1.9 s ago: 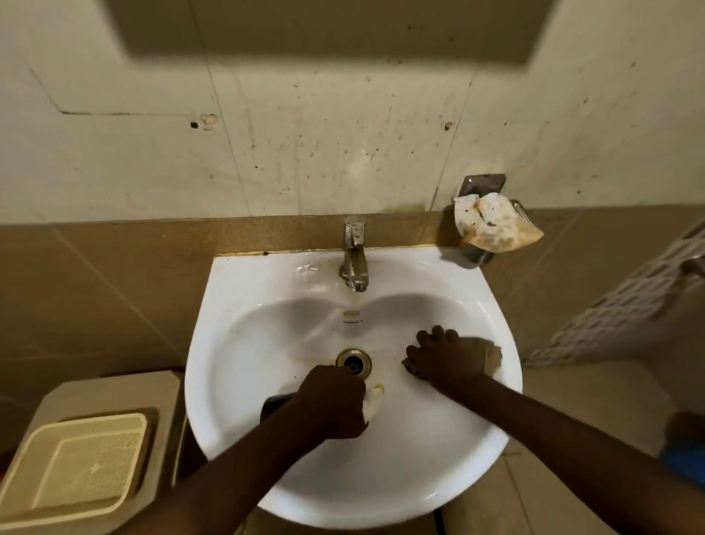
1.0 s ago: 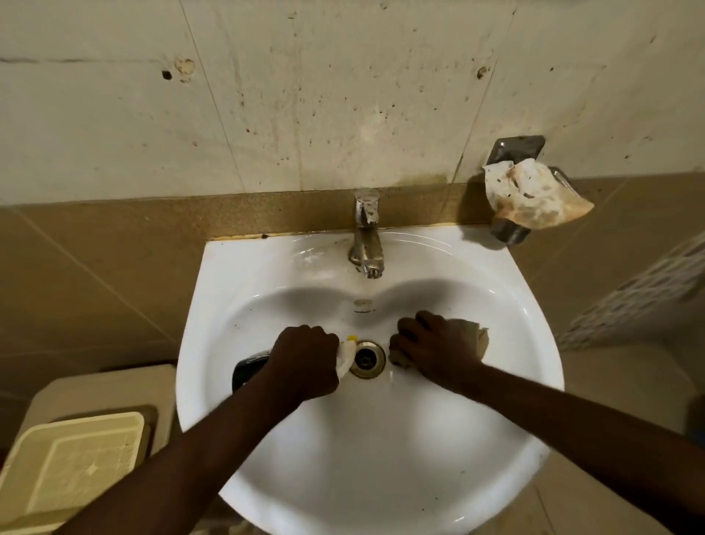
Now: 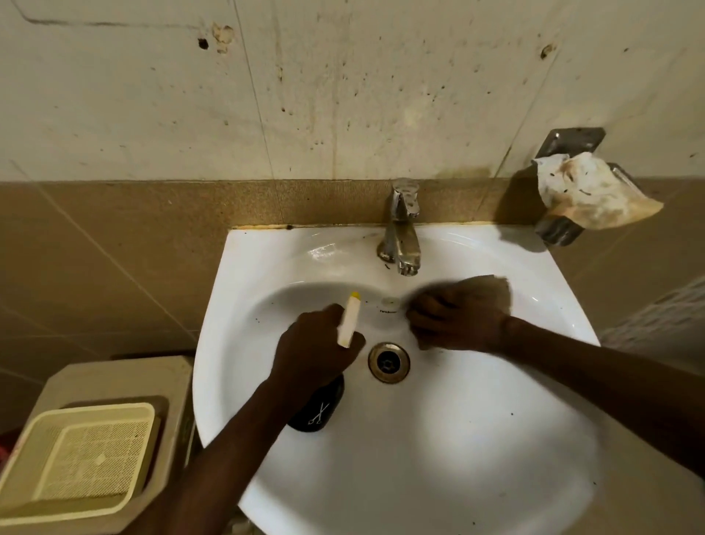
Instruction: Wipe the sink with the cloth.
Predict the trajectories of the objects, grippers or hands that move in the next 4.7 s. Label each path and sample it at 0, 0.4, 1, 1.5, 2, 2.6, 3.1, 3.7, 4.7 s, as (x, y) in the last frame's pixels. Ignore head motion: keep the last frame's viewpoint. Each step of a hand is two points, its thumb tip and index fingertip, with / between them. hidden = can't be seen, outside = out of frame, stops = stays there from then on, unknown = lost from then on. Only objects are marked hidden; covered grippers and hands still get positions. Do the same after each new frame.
black spray bottle with scissors logo: (321, 402) (322, 377) (310, 399) (311, 413) (313, 428) (298, 471) (284, 430) (285, 403) (381, 368)
brown cleaning cloth: (468, 300) (425, 307) (379, 287) (352, 289) (369, 340) (380, 454) (424, 470) (492, 389) (501, 307)
left hand: (358, 329)/(342, 329) (329, 303)/(321, 316) (301, 313)/(303, 328) (288, 333)/(298, 352) (326, 348)/(330, 367) (368, 407)/(337, 398) (395, 400)/(362, 385) (375, 397)/(368, 383) (460, 255)/(431, 247)
right hand: (427, 316)/(422, 316) (392, 321)/(395, 324) (319, 305)/(315, 297) (309, 324)/(307, 312) (325, 356)/(318, 341) (364, 455)/(366, 446) (401, 484)/(393, 456) (452, 407)/(447, 382) (484, 250)/(480, 238)

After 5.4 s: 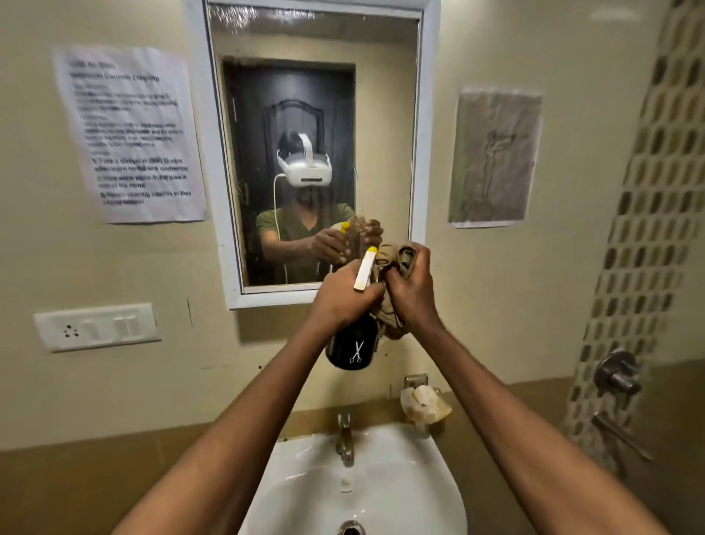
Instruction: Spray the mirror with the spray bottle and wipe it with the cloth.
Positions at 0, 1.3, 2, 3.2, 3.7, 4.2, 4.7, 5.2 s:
black spray bottle with scissors logo: (352, 338) (430, 120) (441, 109) (425, 153) (431, 183) (428, 223) (425, 245) (424, 262)
brown cleaning cloth: (390, 290) (473, 44) (470, 43) (447, 53) (440, 56) (435, 91) (436, 104) (436, 151)
left hand: (382, 283)/(376, 276) (453, 59)/(448, 69) (459, 50)/(458, 58) (449, 93)/(439, 104) (451, 125)/(443, 138) (448, 167)/(443, 181) (446, 191)/(437, 206) (444, 211)/(437, 219)
right hand: (381, 267)/(395, 251) (464, 23)/outside (464, 17)/outside (436, 39)/(433, 14) (434, 33)/(431, 7) (431, 73)/(427, 53) (431, 78)/(430, 58) (432, 136)/(428, 113)

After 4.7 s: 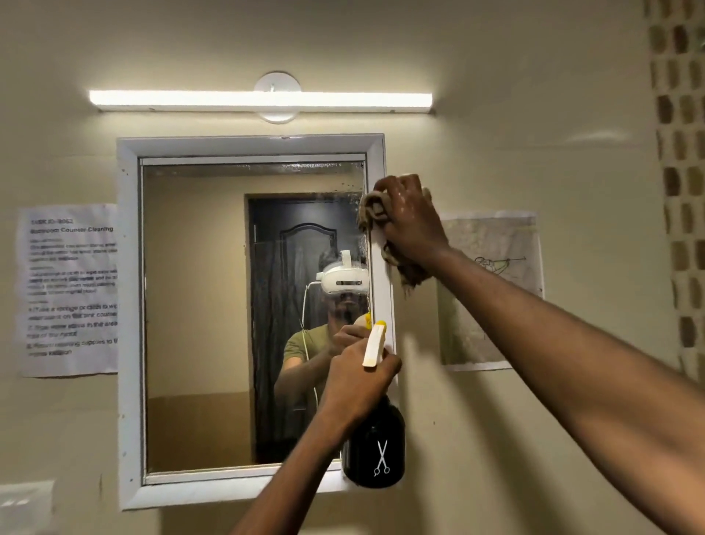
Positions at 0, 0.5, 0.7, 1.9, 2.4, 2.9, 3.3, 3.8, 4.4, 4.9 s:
black spray bottle with scissors logo: (374, 435) (379, 459) (378, 476) outside (376, 491) (377, 519) (375, 521) outside outside outside
brown cleaning cloth: (393, 237) (400, 288) (404, 344) (404, 406) (390, 236) (402, 362) (392, 252) (405, 398) (400, 402) (397, 344)
left hand: (400, 351)/(395, 368) (405, 376)/(399, 385) (394, 392)/(393, 408) (399, 459)/(388, 464) (400, 400)/(390, 415) (392, 429)/(392, 444) (400, 428)/(389, 434) (402, 466)/(392, 478) (399, 492)/(390, 498) (397, 507)/(387, 522)
right hand: (382, 212)/(379, 192) (394, 271)/(385, 247) (390, 323)/(385, 300) (393, 390)/(386, 366) (389, 212)/(382, 192) (394, 352)/(384, 327) (382, 227)/(382, 209) (391, 387)/(383, 364) (386, 393)/(387, 367) (386, 328)/(383, 307)

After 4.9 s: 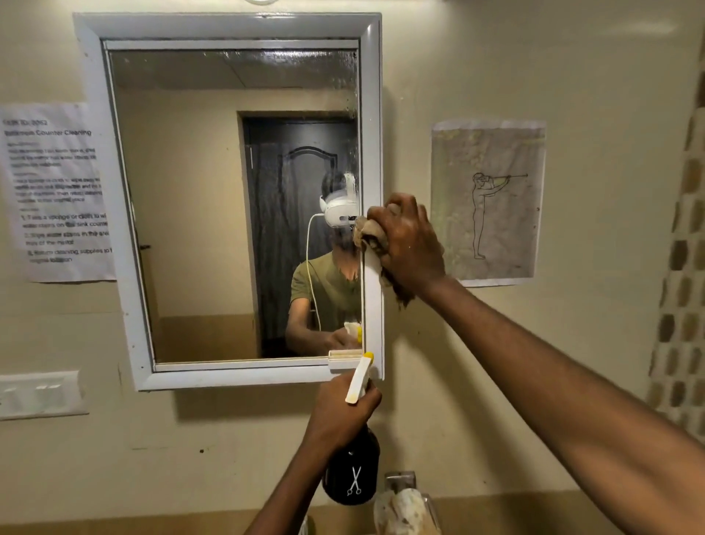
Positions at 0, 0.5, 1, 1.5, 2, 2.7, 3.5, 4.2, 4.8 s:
black spray bottle with scissors logo: (352, 461) (352, 497) (338, 491) (322, 500) (317, 495) (303, 486) (282, 495) (268, 511) (250, 488)
brown cleaning cloth: (384, 254) (395, 374) (413, 369) (425, 367) (407, 374) (397, 383) (387, 365) (372, 369) (348, 373)
left hand: (375, 390)/(366, 401) (379, 427)/(371, 432) (358, 420)/(351, 430) (346, 427)/(339, 436) (341, 424)/(337, 431) (333, 415)/(330, 423) (308, 420)/(304, 431) (298, 435)/(294, 442) (273, 417)/(272, 424)
right hand: (374, 237)/(372, 218) (382, 369)/(375, 342) (383, 366)/(372, 364) (396, 360)/(386, 363) (375, 370)/(369, 374) (371, 371)/(368, 361) (357, 357)/(351, 352) (334, 372)/(329, 376) (310, 373)/(305, 376)

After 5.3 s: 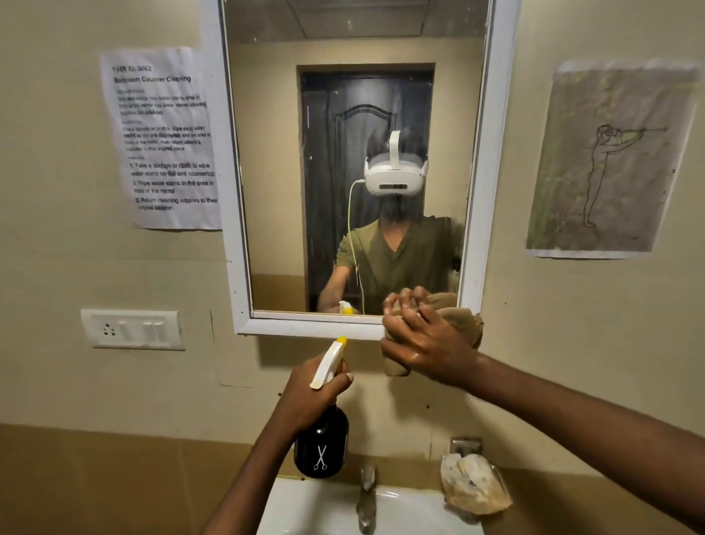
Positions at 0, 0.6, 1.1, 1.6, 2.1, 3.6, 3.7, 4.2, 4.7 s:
black spray bottle with scissors logo: (321, 438) (305, 442) (285, 442) (271, 443) (260, 441) (155, 394) (146, 387) (149, 389) (148, 361)
brown cleaning cloth: (435, 336) (401, 333) (389, 332) (367, 330) (364, 331) (280, 331) (263, 334) (278, 339) (265, 324)
left hand: (350, 376)/(346, 380) (334, 382)/(328, 390) (315, 384)/(311, 390) (298, 380)/(295, 387) (284, 376)/(282, 381) (193, 340)/(195, 345) (184, 333)/(191, 338) (195, 335)/(198, 344) (186, 308)/(202, 319)
right hand: (398, 330)/(390, 330) (366, 333)/(357, 325) (356, 331)/(348, 327) (331, 327)/(328, 326) (331, 325)/(327, 325) (244, 325)/(246, 324) (232, 322)/(232, 320) (247, 337)/(242, 319) (233, 312)/(233, 296)

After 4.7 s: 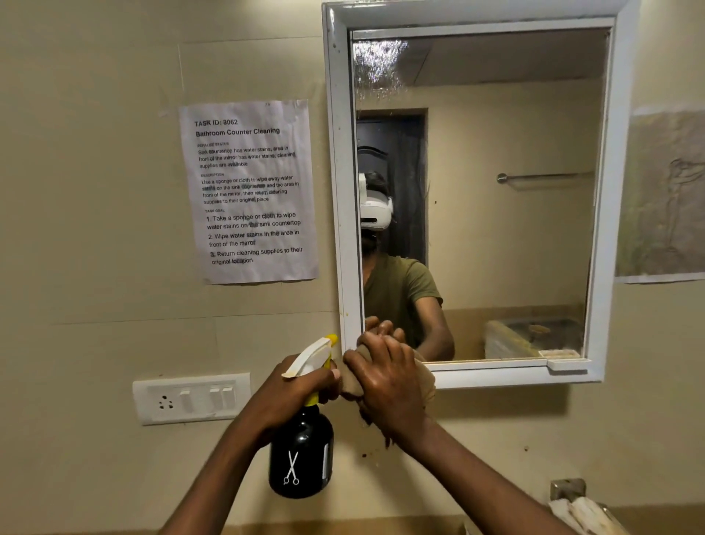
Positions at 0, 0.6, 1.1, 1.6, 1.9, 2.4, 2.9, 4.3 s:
black spray bottle with scissors logo: (301, 443) (297, 429) (301, 410) (302, 384) (306, 323) (313, 282) (306, 201) (305, 115)
brown cleaning cloth: (390, 381) (391, 390) (387, 379) (387, 290) (386, 290) (387, 277) (389, 230) (384, 169)
left hand: (338, 374)/(339, 385) (328, 347)/(328, 359) (336, 326)/(333, 345) (337, 299)/(337, 313) (332, 240)/(334, 253) (344, 205)/(344, 219) (338, 135)/(336, 139) (336, 41)/(332, 61)
right hand: (348, 371)/(348, 353) (350, 374)/(357, 362) (345, 359)/(343, 349) (345, 271)/(346, 252) (338, 259)/(342, 245) (333, 252)/(340, 233) (331, 196)/(340, 171) (323, 146)/(336, 114)

